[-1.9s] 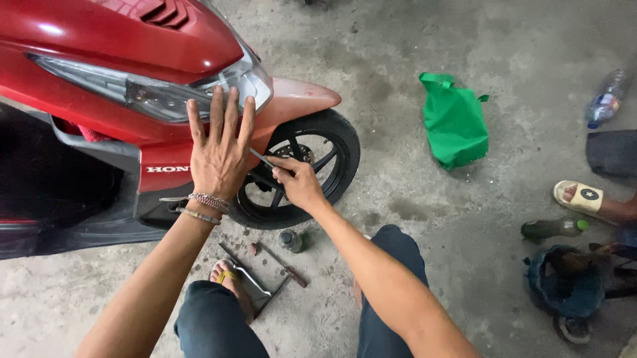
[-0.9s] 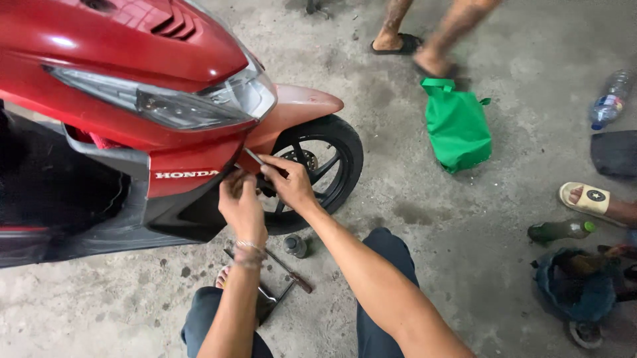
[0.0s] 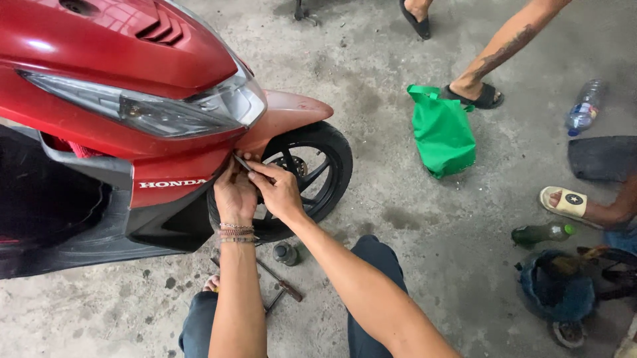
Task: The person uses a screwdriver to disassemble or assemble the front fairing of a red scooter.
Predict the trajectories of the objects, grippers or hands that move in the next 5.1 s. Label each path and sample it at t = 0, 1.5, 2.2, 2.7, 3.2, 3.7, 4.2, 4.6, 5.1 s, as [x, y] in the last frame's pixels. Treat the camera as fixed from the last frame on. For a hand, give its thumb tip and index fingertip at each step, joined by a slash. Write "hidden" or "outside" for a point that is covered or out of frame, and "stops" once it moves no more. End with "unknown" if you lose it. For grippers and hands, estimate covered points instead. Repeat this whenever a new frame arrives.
long screwdriver with dark handle: [255, 175] [251, 174] [252, 183] [248, 180] [258, 181] [249, 190] [255, 186] [256, 191] [235, 191]
left hand: [233, 159]/[237, 155] [231, 161]/[232, 157] [221, 159]/[220, 156] [211, 162]/[210, 156] [201, 165]/[200, 151] [199, 189]/[204, 168] [201, 152]/[207, 109] [202, 156]/[212, 111] [210, 154]/[216, 112]
right hand: [250, 175]/[246, 163] [244, 174]/[241, 160] [272, 213]/[271, 198] [274, 206]/[273, 188] [282, 213]/[281, 190] [277, 219]/[275, 209] [271, 209]/[272, 195] [266, 209]/[266, 200] [249, 208]/[243, 197]

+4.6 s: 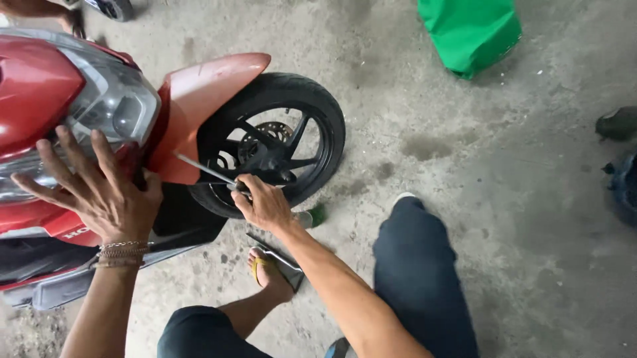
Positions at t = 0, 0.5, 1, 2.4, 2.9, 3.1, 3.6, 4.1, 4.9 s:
long screwdriver with dark handle: [221, 177] [203, 182] [201, 184] [204, 179] [203, 175] [200, 171] [206, 164] [202, 169] [227, 182]
left hand: [133, 169]/[96, 129] [148, 161]/[110, 125] [148, 168]/[101, 131] [152, 168]/[104, 134] [192, 202]/[171, 193] [185, 169]/[188, 161] [187, 163]/[188, 155] [196, 165]/[197, 160] [212, 179]/[243, 183]
right hand: [235, 193]/[240, 181] [222, 195]/[219, 184] [219, 192]/[219, 187] [217, 184]/[231, 202] [204, 174]/[204, 180] [204, 174]/[201, 176] [196, 165]/[187, 153] [195, 160]/[187, 147] [209, 157]/[206, 146]

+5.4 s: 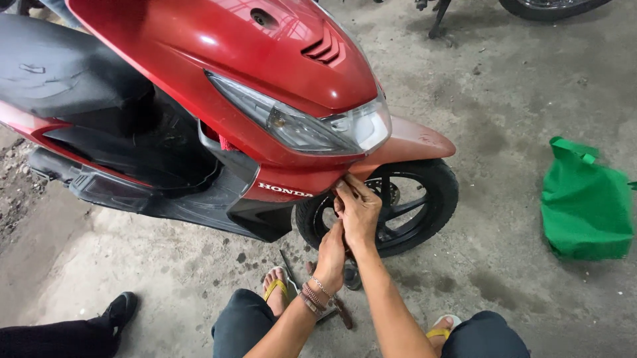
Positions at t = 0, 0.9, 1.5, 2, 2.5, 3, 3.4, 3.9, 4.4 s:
left hand: [336, 221]/[356, 229] [339, 221]/[352, 229] [340, 223]/[355, 230] [362, 244]/[365, 226] [361, 238]/[364, 224] stops

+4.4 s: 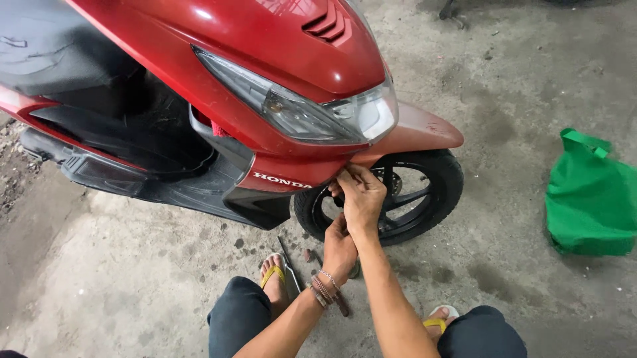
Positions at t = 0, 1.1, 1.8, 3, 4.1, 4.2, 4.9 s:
long screwdriver with dark handle: [343, 204] [348, 203] [348, 200] [353, 198] [333, 189] [334, 189] [324, 189]
left hand: [364, 225]/[362, 214] [363, 223]/[363, 216] [360, 220]/[360, 208] [372, 217]/[360, 205] [319, 173]/[323, 165] stops
right hand: [338, 170]/[338, 169] [344, 166]/[343, 166] [340, 165]/[341, 166] [367, 252]/[365, 230] [341, 199]/[343, 218] [338, 201]/[342, 217] [332, 208]/[337, 206]

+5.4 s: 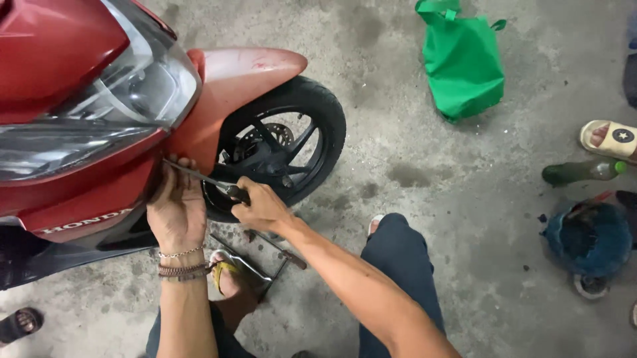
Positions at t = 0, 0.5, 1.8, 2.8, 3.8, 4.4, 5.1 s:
long screwdriver with dark handle: [212, 181] [211, 180] [205, 181] [197, 165] [180, 186] [173, 187] [189, 184]
left hand: [169, 169]/[163, 165] [165, 169]/[160, 165] [171, 169]/[172, 164] [84, 165]/[7, 146] [88, 178]/[33, 153] [76, 178]/outside [99, 167]/[31, 144]
right hand: [237, 208]/[238, 200] [238, 206]/[239, 191] [243, 207]/[237, 191] [222, 183]/[219, 163] [210, 202]/[203, 184] [206, 203]/[197, 185] [223, 190]/[201, 189]

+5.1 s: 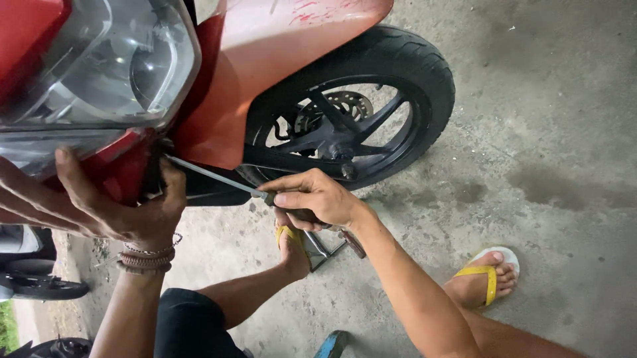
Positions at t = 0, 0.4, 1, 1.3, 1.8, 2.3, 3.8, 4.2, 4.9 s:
long screwdriver with dark handle: [245, 188] [246, 187] [253, 192] [253, 199] [257, 182] [256, 183] [263, 190] stops
left hand: [160, 159]/[71, 159] [160, 159]/[74, 158] [165, 150]/[75, 152] [164, 156]/[86, 153] [173, 141]/[89, 144] [170, 149]/[94, 147] [173, 155]/[96, 153] [173, 151]/[99, 151] [171, 157]/[93, 154]
right hand: [280, 201]/[259, 192] [281, 203]/[261, 191] [282, 202]/[258, 197] [275, 204]/[251, 196] [288, 201]/[265, 185] [288, 200]/[266, 186] [289, 190]/[271, 186] [297, 203]/[294, 188] [295, 206]/[293, 193]

